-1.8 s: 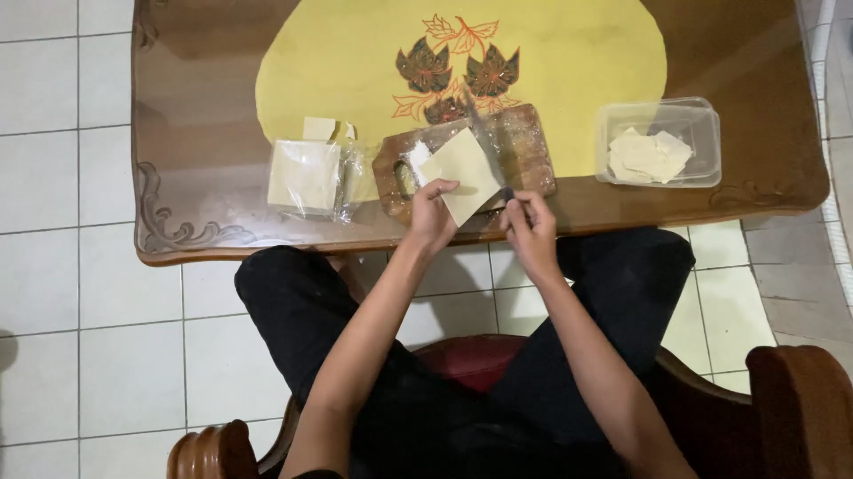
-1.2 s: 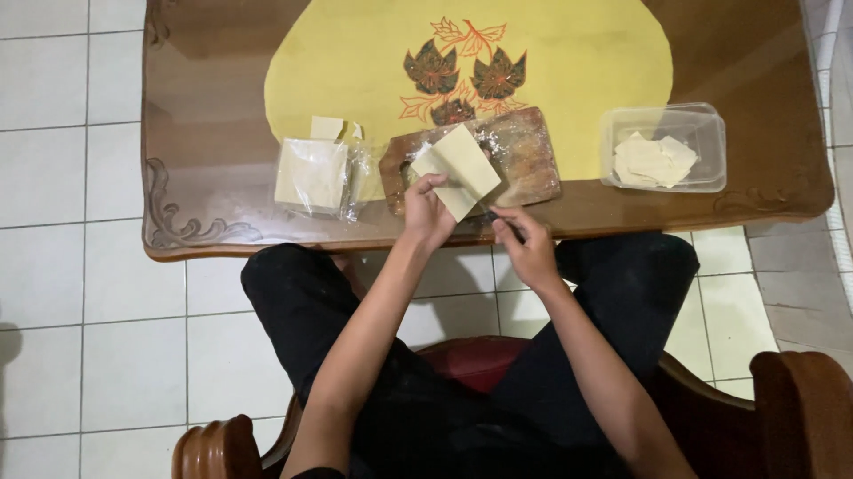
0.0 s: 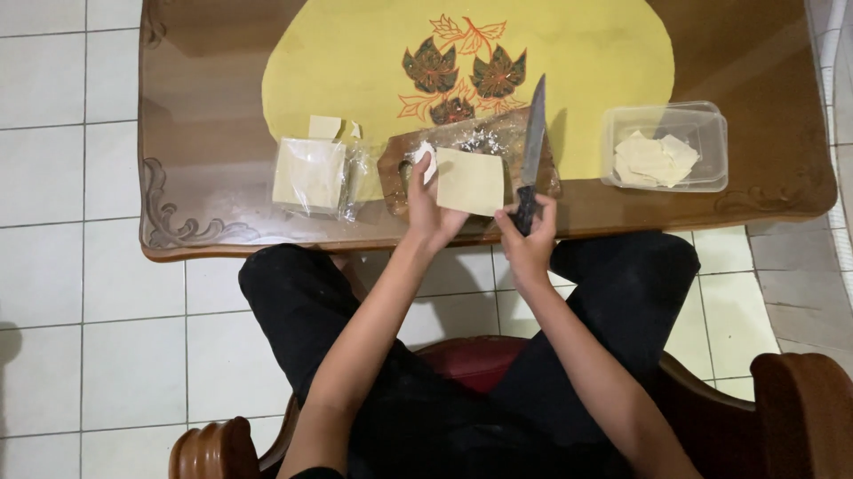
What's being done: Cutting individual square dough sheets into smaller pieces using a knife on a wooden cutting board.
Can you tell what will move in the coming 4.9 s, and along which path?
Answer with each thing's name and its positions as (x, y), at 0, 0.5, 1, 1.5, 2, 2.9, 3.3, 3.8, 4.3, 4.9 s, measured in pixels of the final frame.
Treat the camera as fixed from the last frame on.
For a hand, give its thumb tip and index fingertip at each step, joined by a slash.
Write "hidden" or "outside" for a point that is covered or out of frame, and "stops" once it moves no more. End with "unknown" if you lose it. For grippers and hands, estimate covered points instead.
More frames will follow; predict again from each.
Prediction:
black-handled knife: (532, 152) (468, 195) (472, 195) (481, 183) (491, 173) (534, 135) (516, 146) (471, 187) (483, 183) (489, 161)
left hand: (433, 154)/(467, 147) (453, 184)/(469, 160) (452, 176)/(469, 160) (448, 169)/(468, 159) (450, 167)/(469, 156) (463, 175)/(477, 163) (464, 187)/(468, 163) (457, 191)/(466, 171) (455, 188)/(461, 171) (433, 155)/(454, 141)
right hand: (500, 213)/(527, 197) (488, 223)/(482, 214) (486, 217)/(481, 209) (496, 206)/(492, 202) (502, 197)/(500, 191) (511, 192)/(537, 177) (497, 204)/(525, 181) (496, 215)/(489, 205) (508, 202)/(500, 198) (479, 224)/(503, 195)

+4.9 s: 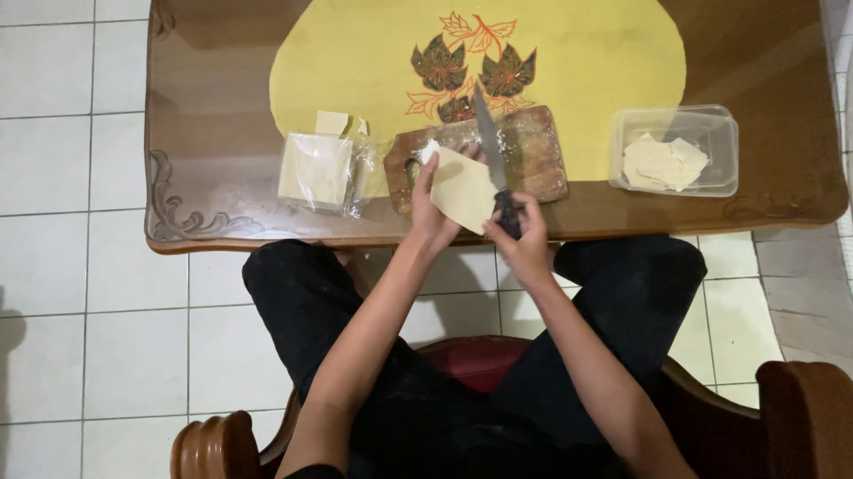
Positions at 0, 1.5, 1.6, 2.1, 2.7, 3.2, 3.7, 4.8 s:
square dough sheet: (462, 189) (467, 186) (469, 186) (489, 185) (487, 188) (455, 172) (451, 174) (449, 167)
black-handled knife: (496, 160) (488, 186) (508, 173) (546, 136) (510, 190) (467, 194) (483, 179) (481, 186)
left hand: (440, 153)/(461, 139) (460, 157)/(479, 148) (461, 158)/(480, 146) (472, 190)/(471, 143) (478, 177)/(502, 174) (442, 204)/(448, 182) (454, 188)/(458, 171) (448, 174)/(451, 157)
right hand: (484, 223)/(510, 195) (497, 210)/(494, 199) (515, 200)/(511, 190) (519, 193)/(548, 179) (496, 222)/(522, 207) (491, 224)/(483, 217) (497, 202)/(490, 197) (495, 211)/(489, 210)

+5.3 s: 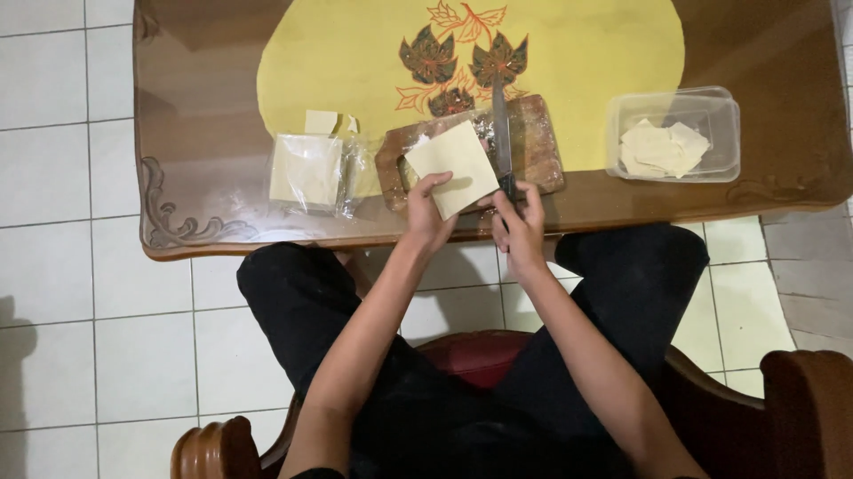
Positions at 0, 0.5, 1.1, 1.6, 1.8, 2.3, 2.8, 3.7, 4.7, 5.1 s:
square dough sheet: (452, 169) (491, 195) (438, 160) (433, 160) (434, 161) (435, 164) (438, 164) (479, 176) (458, 172) (454, 176)
black-handled knife: (503, 144) (565, 115) (444, 182) (458, 172) (457, 180) (466, 166) (491, 162) (548, 117) (471, 181) (471, 188)
left hand: (453, 172)/(451, 155) (473, 171)/(500, 154) (422, 132)/(446, 120) (408, 147)/(441, 139) (406, 143)/(446, 136) (412, 142)/(450, 134) (409, 150)/(440, 142) (445, 166)/(471, 152) (454, 163)/(455, 150) (446, 150)/(453, 139)
right hand: (500, 192)/(505, 184) (527, 174)/(552, 164) (477, 221)/(470, 217) (475, 208)/(473, 199) (473, 214)/(470, 203) (481, 200)/(478, 193) (503, 187)/(501, 183) (515, 180)/(545, 165) (491, 206)/(486, 202) (485, 208)/(479, 206)

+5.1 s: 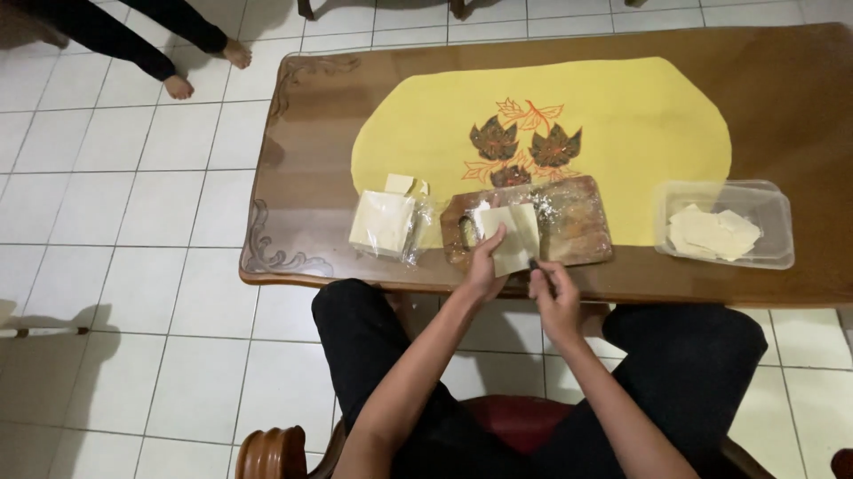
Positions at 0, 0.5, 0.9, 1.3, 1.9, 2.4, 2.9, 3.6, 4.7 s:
square dough sheet: (510, 238) (501, 228) (496, 229) (491, 226) (497, 231) (503, 236) (504, 235) (496, 231) (490, 229)
black-handled knife: (525, 250) (512, 249) (520, 254) (531, 244) (527, 238) (538, 221) (546, 233) (521, 239) (519, 241)
left hand: (506, 215)/(512, 207) (489, 211)/(503, 206) (483, 204)/(496, 198) (473, 204)/(482, 197) (484, 207)/(501, 204) (489, 212)/(507, 209) (490, 209)/(507, 205) (482, 198)/(498, 193) (475, 204)/(491, 199)
right hand: (536, 270)/(531, 268) (522, 274)/(518, 267) (530, 279)/(526, 277) (538, 269)/(533, 267) (538, 260)/(534, 259) (547, 249)/(546, 246) (552, 261)/(548, 258) (540, 268)/(533, 265) (539, 279)/(527, 278)

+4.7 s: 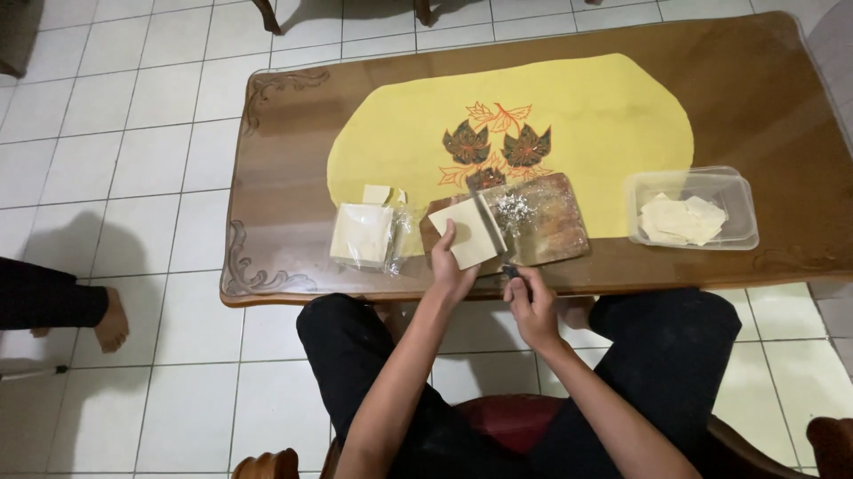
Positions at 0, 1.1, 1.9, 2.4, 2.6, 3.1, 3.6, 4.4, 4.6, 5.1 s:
black-handled knife: (496, 242) (506, 246) (471, 256) (474, 256) (507, 245) (515, 238) (529, 242) (515, 236) (530, 228) (545, 206)
left hand: (449, 209)/(465, 202) (442, 210)/(441, 204) (434, 205)/(455, 196) (440, 206)/(444, 201) (435, 205)/(447, 198) (447, 211)/(434, 208) (448, 205)/(466, 199) (462, 221)/(478, 218) (463, 219)/(479, 215) (466, 215)/(476, 212)
right hand: (518, 278)/(507, 278) (511, 268)/(507, 268) (495, 286)/(490, 280) (495, 285)/(492, 280) (513, 268)/(510, 269) (522, 261)/(518, 259) (535, 262)/(528, 259) (524, 254)/(520, 252) (536, 260)/(532, 256) (534, 248)/(533, 243)

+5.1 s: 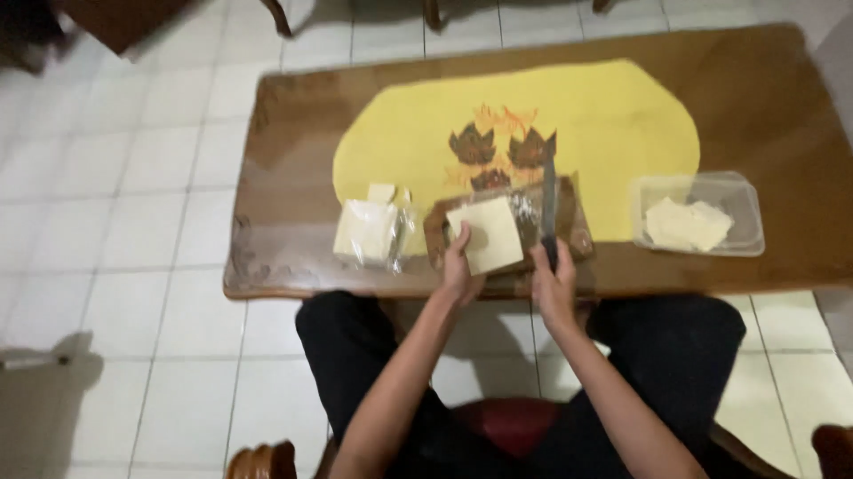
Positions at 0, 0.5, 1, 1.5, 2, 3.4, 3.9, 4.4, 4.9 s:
square dough sheet: (485, 236) (557, 204) (512, 237) (498, 233) (501, 240) (523, 228) (514, 236) (531, 242) (445, 199)
black-handled knife: (549, 206) (627, 149) (543, 195) (540, 235) (534, 236) (606, 154) (571, 169) (579, 179) (559, 223)
left hand: (470, 213)/(480, 211) (490, 218)/(504, 210) (503, 232)/(512, 225) (488, 229)/(496, 217) (494, 225)/(497, 209) (466, 222)/(524, 218) (505, 230)/(515, 234) (517, 241)/(518, 237) (428, 205)/(433, 196)
right hand: (538, 248)/(537, 243) (575, 203)/(608, 185) (552, 252)/(552, 234) (547, 256)/(545, 240) (539, 257)/(537, 240) (572, 215)/(599, 189) (561, 226)/(576, 202) (560, 234)/(582, 210) (566, 259)/(564, 245)

